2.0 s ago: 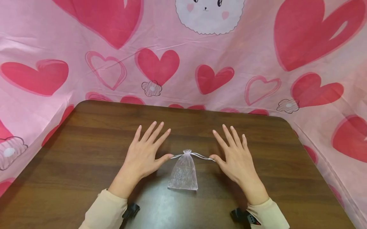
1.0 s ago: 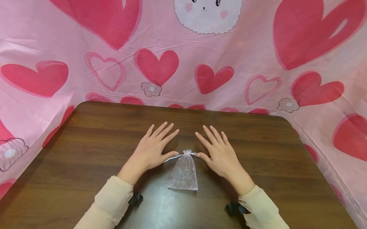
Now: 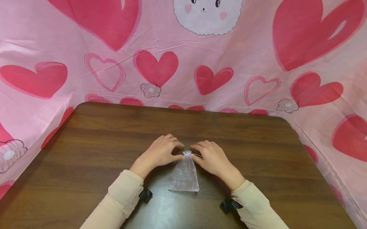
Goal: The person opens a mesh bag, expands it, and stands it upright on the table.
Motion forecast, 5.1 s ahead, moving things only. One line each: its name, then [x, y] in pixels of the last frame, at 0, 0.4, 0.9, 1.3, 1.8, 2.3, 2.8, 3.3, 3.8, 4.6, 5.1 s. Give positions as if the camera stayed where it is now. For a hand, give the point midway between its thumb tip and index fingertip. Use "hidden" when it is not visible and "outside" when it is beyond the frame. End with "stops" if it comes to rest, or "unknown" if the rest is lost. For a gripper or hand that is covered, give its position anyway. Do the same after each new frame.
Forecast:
sheer white mesh drawstring bag: [185, 174] [186, 173] [186, 180] [186, 181] [190, 173] [191, 171] [187, 170] [184, 165] [184, 164] [186, 161] [186, 161]
left hand: [184, 154] [184, 159] [185, 161] [185, 160] [185, 156] [186, 156] [184, 155] [180, 152] [179, 151] [176, 148] [175, 149]
right hand: [190, 153] [190, 157] [192, 160] [193, 159] [194, 154] [193, 155] [195, 154] [196, 152] [197, 151] [201, 149] [202, 150]

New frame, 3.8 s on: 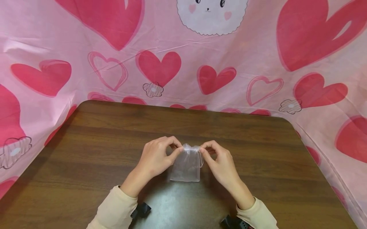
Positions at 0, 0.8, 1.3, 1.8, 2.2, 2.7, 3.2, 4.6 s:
sheer white mesh drawstring bag: [187, 165] [189, 162] [189, 162] [189, 169] [189, 169] [189, 168] [188, 165] [190, 152]
left hand: [182, 151] [179, 149] [178, 150] [177, 154] [176, 153] [176, 152] [174, 151] [180, 152]
right hand: [200, 151] [204, 150] [204, 151] [205, 154] [205, 154] [206, 154] [206, 154] [213, 147]

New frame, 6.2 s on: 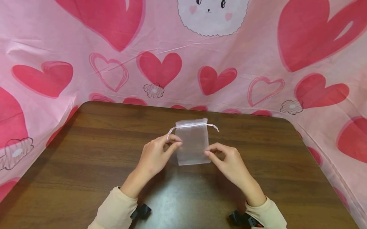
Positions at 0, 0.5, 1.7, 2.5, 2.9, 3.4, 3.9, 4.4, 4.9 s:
sheer white mesh drawstring bag: [193, 142] [199, 137] [199, 148] [197, 156] [196, 158] [197, 162] [194, 169] [197, 171] [192, 153]
left hand: [181, 144] [178, 143] [184, 147] [188, 155] [188, 156] [192, 160] [194, 165] [191, 161] [188, 153]
right hand: [205, 155] [211, 148] [212, 148] [210, 147] [203, 153] [200, 159] [197, 161] [202, 153] [204, 152]

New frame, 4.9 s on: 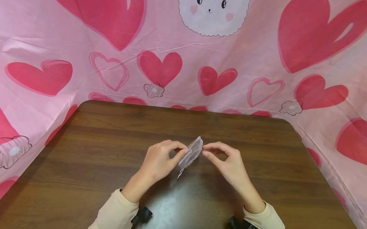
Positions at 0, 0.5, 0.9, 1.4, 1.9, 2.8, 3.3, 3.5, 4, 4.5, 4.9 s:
sheer white mesh drawstring bag: [192, 153] [190, 155] [195, 157] [195, 161] [195, 159] [197, 162] [193, 160] [192, 160] [195, 160] [195, 165] [193, 161]
left hand: [188, 152] [192, 158] [190, 156] [193, 158] [189, 155] [191, 157] [191, 157] [189, 157] [189, 154] [194, 156] [190, 154]
right hand: [204, 151] [197, 157] [201, 155] [198, 158] [199, 154] [201, 157] [197, 156] [196, 156] [201, 156] [198, 158] [197, 157]

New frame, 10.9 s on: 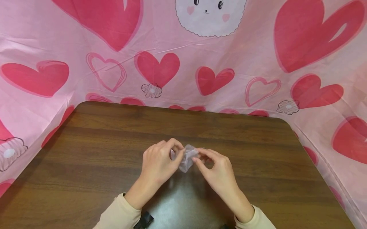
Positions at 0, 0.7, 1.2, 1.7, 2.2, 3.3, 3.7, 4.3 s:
sheer white mesh drawstring bag: [188, 158] [191, 159] [192, 158] [190, 163] [190, 161] [190, 165] [188, 160] [188, 160]
left hand: [181, 151] [182, 153] [183, 151] [189, 154] [187, 152] [194, 160] [189, 155] [187, 155]

